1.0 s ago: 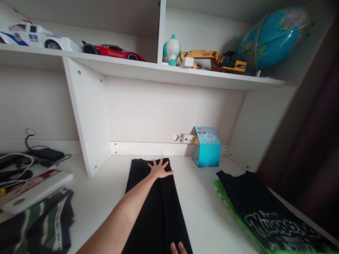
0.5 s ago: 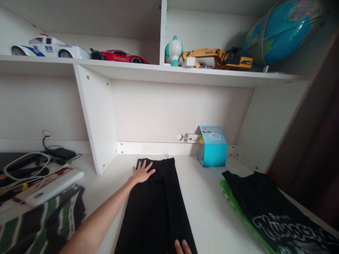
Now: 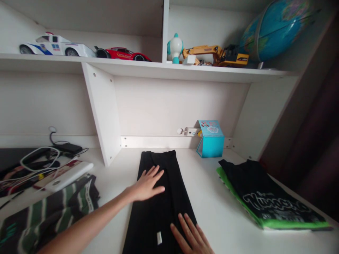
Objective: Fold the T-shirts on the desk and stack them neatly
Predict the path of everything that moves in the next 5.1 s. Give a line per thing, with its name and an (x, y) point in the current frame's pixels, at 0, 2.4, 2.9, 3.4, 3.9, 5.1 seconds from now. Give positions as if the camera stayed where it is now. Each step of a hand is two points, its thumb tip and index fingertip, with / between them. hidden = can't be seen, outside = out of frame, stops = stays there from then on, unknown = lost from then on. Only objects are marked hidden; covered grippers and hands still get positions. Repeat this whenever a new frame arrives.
black T-shirt with colorful round print: (160, 201) outside (164, 199) (165, 193) (168, 231) (180, 227)
left hand: (162, 189)/(163, 172) outside (149, 170)/(149, 170) (149, 165)/(150, 162) (131, 211)/(143, 204) (167, 204)/(168, 190)

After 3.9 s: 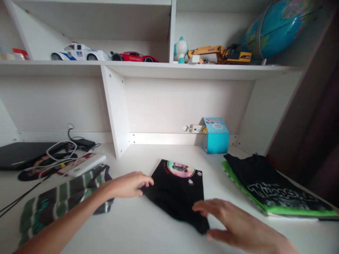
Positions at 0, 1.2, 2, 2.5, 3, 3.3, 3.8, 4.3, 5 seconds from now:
black T-shirt with colorful round print: (177, 190) (185, 194) (186, 192) (230, 186) (276, 184) (266, 186) stops
green and gray striped T-shirt: (64, 198) (64, 198) (64, 198) (64, 198) (64, 198) (64, 198) (64, 198) (111, 204) (200, 189)
left hand: (142, 190)/(153, 185) (174, 189)/(175, 178) (166, 183)/(165, 178) (200, 174)/(197, 159) (250, 179)/(236, 162) (231, 192)/(224, 174) (118, 201)/(123, 188) (129, 169)/(135, 164) (132, 169)/(131, 168)
right hand: (209, 223)/(196, 207) (201, 217)/(195, 204) (205, 185)/(205, 183) (247, 171)/(239, 164) (293, 170)/(286, 165) (268, 182)/(253, 177) (252, 174)/(248, 171) (183, 183)/(179, 167) (223, 155)/(217, 153)

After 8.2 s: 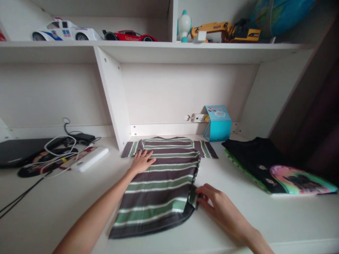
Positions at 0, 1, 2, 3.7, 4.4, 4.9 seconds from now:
green and gray striped T-shirt: (160, 182) (172, 179) (172, 179) (177, 179) (186, 179) (184, 172)
right hand: (200, 199)/(195, 196) (228, 181)/(225, 183) (185, 160)/(187, 151) unknown

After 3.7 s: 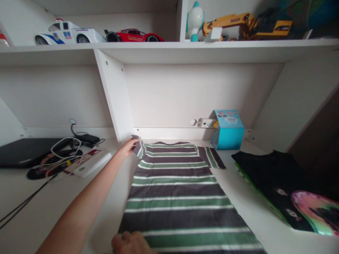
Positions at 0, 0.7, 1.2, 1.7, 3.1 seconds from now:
green and gray striped T-shirt: (179, 190) (189, 191) (188, 185) (188, 185) hidden
left hand: (140, 141)/(140, 140) (174, 144)/(173, 143) (164, 156)/(163, 150) (165, 155)/(163, 150) (162, 154)/(163, 148)

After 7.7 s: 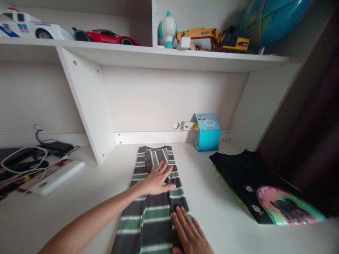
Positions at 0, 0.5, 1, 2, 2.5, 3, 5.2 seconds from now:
green and gray striped T-shirt: (155, 198) (155, 198) (163, 213) (165, 187) (166, 154) (161, 193) (153, 195)

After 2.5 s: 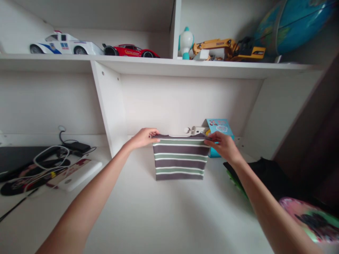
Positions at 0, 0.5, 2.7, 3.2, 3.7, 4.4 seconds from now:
green and gray striped T-shirt: (180, 157) (176, 196) (170, 197) (170, 197) (170, 197) (173, 201)
left hand: (160, 142)/(161, 139) (153, 184)/(159, 184) unknown
right hand: (203, 143)/(207, 142) (195, 196)/(188, 197) (183, 210)/(185, 190) (183, 209)/(185, 190) (183, 209)/(186, 189) (199, 196)/(197, 193)

